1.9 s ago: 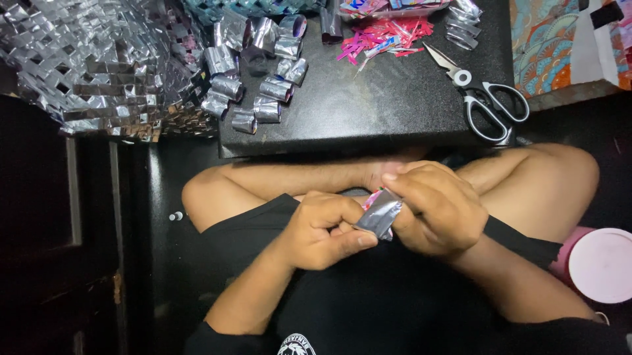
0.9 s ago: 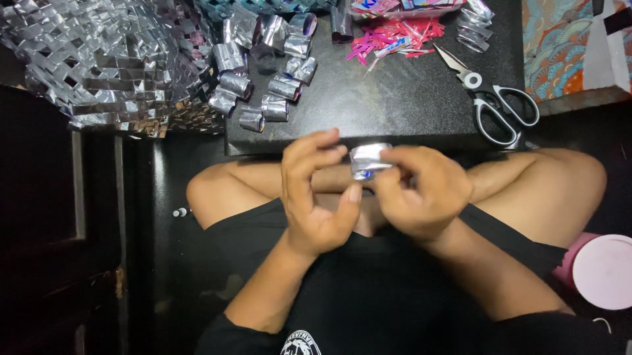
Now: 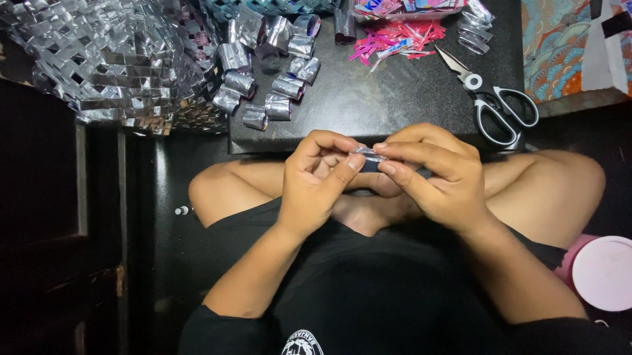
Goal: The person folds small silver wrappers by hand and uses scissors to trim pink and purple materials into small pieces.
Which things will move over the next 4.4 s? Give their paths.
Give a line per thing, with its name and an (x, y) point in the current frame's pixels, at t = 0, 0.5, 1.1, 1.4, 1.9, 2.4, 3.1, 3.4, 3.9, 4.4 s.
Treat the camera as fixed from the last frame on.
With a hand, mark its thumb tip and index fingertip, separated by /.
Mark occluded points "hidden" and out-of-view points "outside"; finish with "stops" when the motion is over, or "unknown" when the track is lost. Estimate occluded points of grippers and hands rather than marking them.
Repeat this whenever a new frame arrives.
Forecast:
small silver foil wrapper loop: (369, 157) (379, 165) (374, 170) (386, 203) (382, 208) (387, 239) (397, 244) (394, 227) (390, 196) (385, 170)
left hand: (358, 158)/(353, 146) (383, 178)/(371, 159) (369, 184)/(365, 159) (370, 211)/(373, 199) (380, 223)/(365, 205) (377, 260)/(368, 247) (387, 262)/(376, 253) (385, 235)/(373, 229) (370, 202)/(360, 183) (366, 171)/(359, 155)
right hand: (383, 164)/(380, 152) (392, 157)/(387, 164) (389, 178)/(384, 174) (400, 196)/(400, 203) (398, 216)/(386, 214) (397, 252)/(405, 239) (414, 253)/(421, 247) (412, 241)/(418, 236) (412, 207)/(423, 190) (414, 176)/(420, 143)

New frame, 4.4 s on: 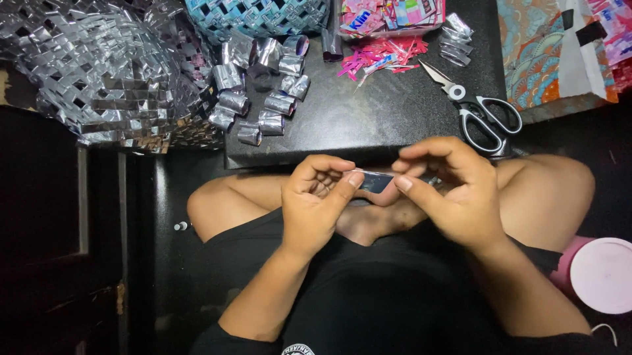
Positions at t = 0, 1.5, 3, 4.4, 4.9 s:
small silver foil wrapper loop: (374, 180) (358, 155) (359, 159) (362, 157) (361, 146)
left hand: (357, 182)/(349, 167) (364, 170)/(346, 137) (369, 170)/(351, 144) (362, 160)/(346, 148) (357, 165)/(350, 142)
right hand: (403, 186)/(406, 154) (374, 171)/(381, 161) (373, 170)/(378, 165) (391, 157)/(392, 148) (435, 99)/(447, 81)

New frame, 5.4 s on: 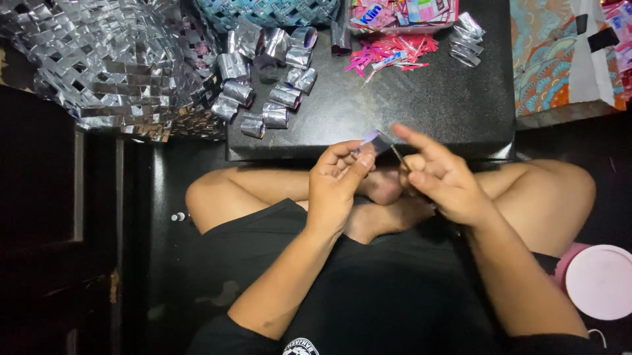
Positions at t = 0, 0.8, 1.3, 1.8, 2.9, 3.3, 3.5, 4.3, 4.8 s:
small silver foil wrapper loop: (374, 143) (385, 151) (379, 155) (369, 154) (379, 162) (363, 157) (363, 153) (382, 158) (381, 165)
scissors with black and white handles: (412, 175) (422, 175) (416, 181) (453, 171) (420, 183) (414, 177) (417, 176) (420, 184) (425, 179)
left hand: (372, 158)/(364, 141) (377, 167)/(351, 170) (384, 167)/(391, 161) (376, 164)/(375, 169) (377, 171)/(374, 168) (371, 165)/(356, 137) (368, 162)/(355, 149) (381, 180)/(370, 157) (377, 185)/(369, 170)
right hand: (414, 174)/(400, 125) (417, 162)/(395, 139) (411, 165)/(387, 145) (450, 136)/(424, 111) (387, 166)/(390, 161) (382, 173)/(379, 160) (395, 170)/(384, 144) (400, 153)/(397, 165) (392, 173)/(389, 148)

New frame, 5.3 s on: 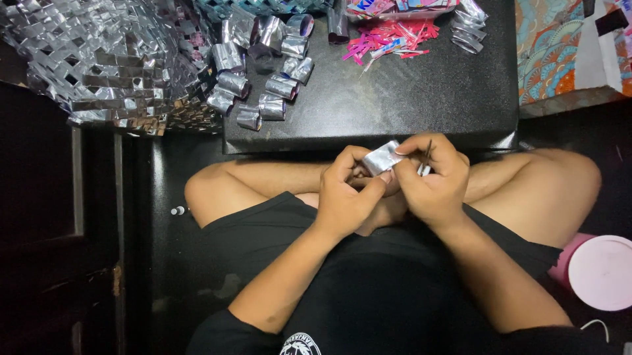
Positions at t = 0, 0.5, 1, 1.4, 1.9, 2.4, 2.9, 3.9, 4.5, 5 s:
small silver foil wrapper loop: (383, 158) (372, 160) (369, 153) (369, 154) (367, 150) (366, 146) (372, 142) (363, 149) (355, 142) (380, 161)
scissors with black and white handles: (424, 174) (402, 189) (401, 180) (394, 190) (419, 169) (414, 165) (394, 193) (397, 184) (467, 101) (473, 107)
left hand: (386, 178)/(381, 165) (354, 168)/(349, 155) (369, 170)/(366, 148) (353, 166)/(343, 136) (360, 156)/(348, 139) (359, 151)/(351, 134) (359, 149)/(349, 142) (367, 157)/(364, 167) (354, 154)/(353, 161) (369, 166)/(373, 155)
right hand: (401, 159)/(396, 150) (387, 161)/(380, 163) (393, 153)/(379, 144) (374, 162)/(377, 160) (390, 153)/(397, 122) (378, 146)/(381, 148) (374, 162)/(354, 140) (383, 156)/(360, 151) (421, 89)/(418, 68) (409, 142)/(391, 151)

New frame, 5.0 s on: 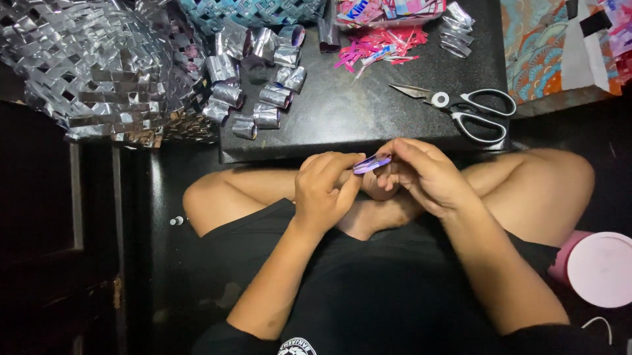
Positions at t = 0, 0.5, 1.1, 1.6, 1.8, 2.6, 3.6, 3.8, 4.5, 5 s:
small silver foil wrapper loop: (371, 164) (357, 167) (351, 167) (365, 183) (372, 195) (371, 220) (398, 216) (394, 213) (358, 194) (375, 179)
left hand: (360, 169)/(363, 158) (346, 156)/(355, 143) (352, 151)/(354, 136) (357, 181)/(360, 177) (360, 184)/(359, 199) (354, 213)/(355, 221) (380, 246)/(386, 236) (379, 243)/(384, 229) (345, 183)/(337, 192) (365, 191)/(370, 184)
right hand: (399, 145)/(382, 154) (372, 168)/(369, 162) (354, 174)/(350, 179) (378, 176)/(378, 190) (383, 179)/(390, 197) (387, 225)/(387, 219) (395, 191)/(404, 187) (395, 185)/(402, 187) (360, 187)/(369, 196) (372, 160)/(377, 160)

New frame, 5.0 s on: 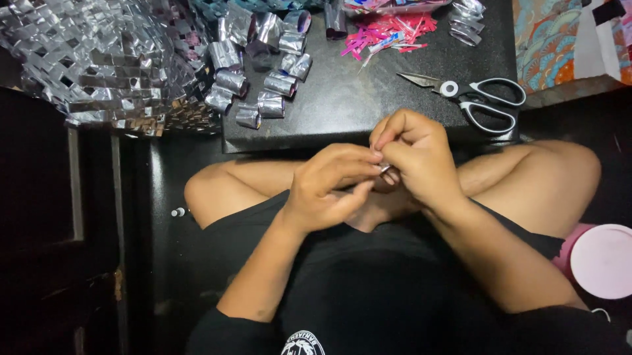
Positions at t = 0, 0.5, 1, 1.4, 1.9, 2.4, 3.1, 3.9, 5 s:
small silver foil wrapper loop: (383, 167) (373, 150) (374, 151) (373, 158) (381, 161) (381, 201) (402, 199) (395, 177) (401, 197)
left hand: (373, 177)/(378, 170) (363, 152)/(362, 141) (373, 161)/(370, 143) (379, 171)/(372, 153) (363, 175)/(368, 162) (373, 214)/(363, 200) (377, 212)/(372, 203) (394, 190)/(389, 173) (391, 209)/(390, 193)
right hand: (379, 149)/(384, 148) (377, 157)/(376, 143) (382, 154)/(383, 141) (388, 157)/(385, 148) (396, 173)/(390, 160) (400, 219)/(404, 207) (428, 209)/(432, 205) (414, 184)/(407, 173) (420, 197)/(421, 194)

